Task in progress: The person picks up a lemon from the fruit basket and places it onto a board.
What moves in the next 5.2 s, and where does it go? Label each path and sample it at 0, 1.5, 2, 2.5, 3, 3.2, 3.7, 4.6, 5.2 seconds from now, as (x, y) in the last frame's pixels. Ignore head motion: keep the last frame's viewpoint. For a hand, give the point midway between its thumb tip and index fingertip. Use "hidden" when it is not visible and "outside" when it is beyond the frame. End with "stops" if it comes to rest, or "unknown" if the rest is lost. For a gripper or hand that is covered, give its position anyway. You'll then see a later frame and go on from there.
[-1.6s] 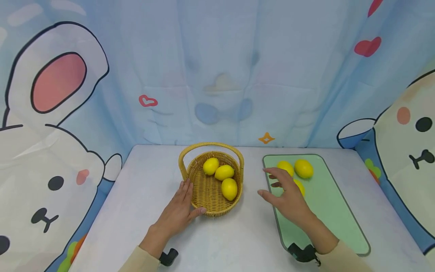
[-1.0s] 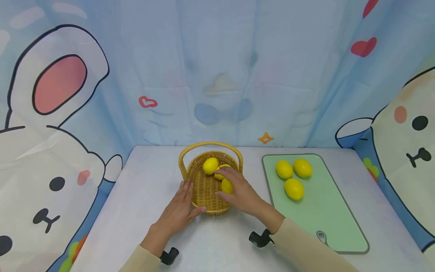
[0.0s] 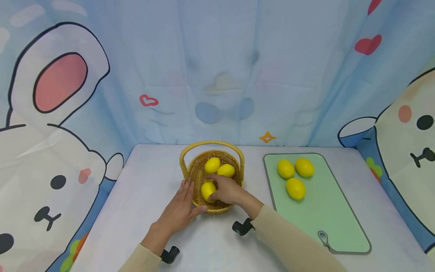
yellow lemon: (209, 191) (209, 178) (219, 177) (249, 175) (288, 170) (305, 169) (322, 182) (316, 188) (318, 188)
right hand: (219, 186) (218, 176) (229, 176) (259, 175) (297, 169) (314, 168) (330, 176) (323, 181) (325, 181)

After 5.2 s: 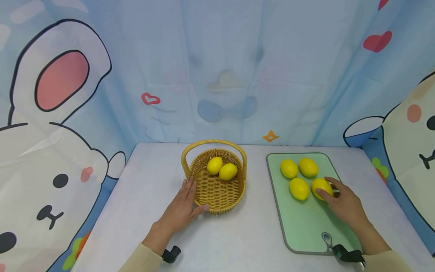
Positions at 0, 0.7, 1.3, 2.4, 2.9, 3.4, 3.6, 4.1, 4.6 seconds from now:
right hand: (330, 182) (330, 182) (330, 183) (331, 183) (329, 184) (330, 183) (331, 182) (328, 174) (278, 173)

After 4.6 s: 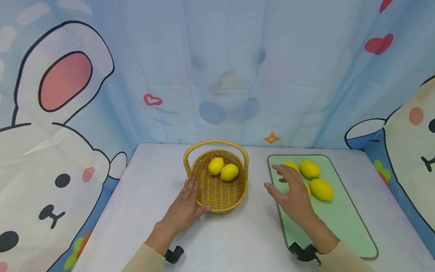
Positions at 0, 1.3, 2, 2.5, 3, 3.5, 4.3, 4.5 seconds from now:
yellow lemon: (216, 165) (214, 167) (208, 171) (203, 175) (202, 179) (209, 173) (233, 177) (245, 180)
right hand: (280, 175) (224, 160) (219, 161) (213, 172) (209, 176) (220, 170) (244, 177) (257, 179)

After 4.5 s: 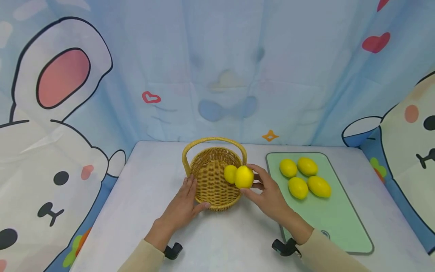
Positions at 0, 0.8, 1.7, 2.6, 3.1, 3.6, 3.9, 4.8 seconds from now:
yellow lemon: (244, 178) (296, 194) (312, 215) stops
right hand: (255, 177) (304, 189) (318, 207) stops

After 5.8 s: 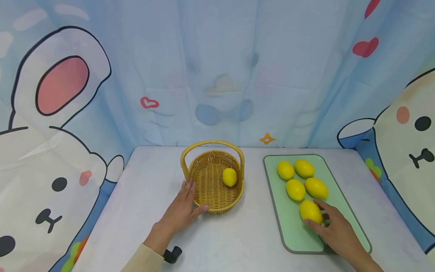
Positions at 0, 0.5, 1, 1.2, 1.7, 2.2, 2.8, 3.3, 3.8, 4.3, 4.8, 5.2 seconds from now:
yellow lemon: (230, 177) (230, 177) (230, 177) (230, 177) (230, 177) (230, 177) (230, 177) (225, 176) (215, 173) (209, 178) (208, 179) (206, 173)
right hand: (318, 207) (319, 207) (318, 207) (318, 206) (320, 204) (302, 184) (237, 177) (227, 169) (223, 168) (218, 175) (217, 176) (216, 170)

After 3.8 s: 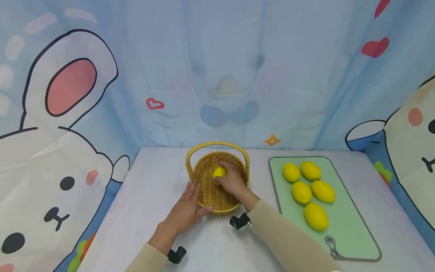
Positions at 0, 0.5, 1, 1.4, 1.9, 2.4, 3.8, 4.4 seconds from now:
yellow lemon: (220, 175) (214, 179) (212, 180) (210, 174) (220, 171) (242, 173) (347, 198) (342, 216)
right hand: (228, 169) (223, 176) (221, 177) (220, 171) (229, 170) (253, 173) (352, 191) (346, 207)

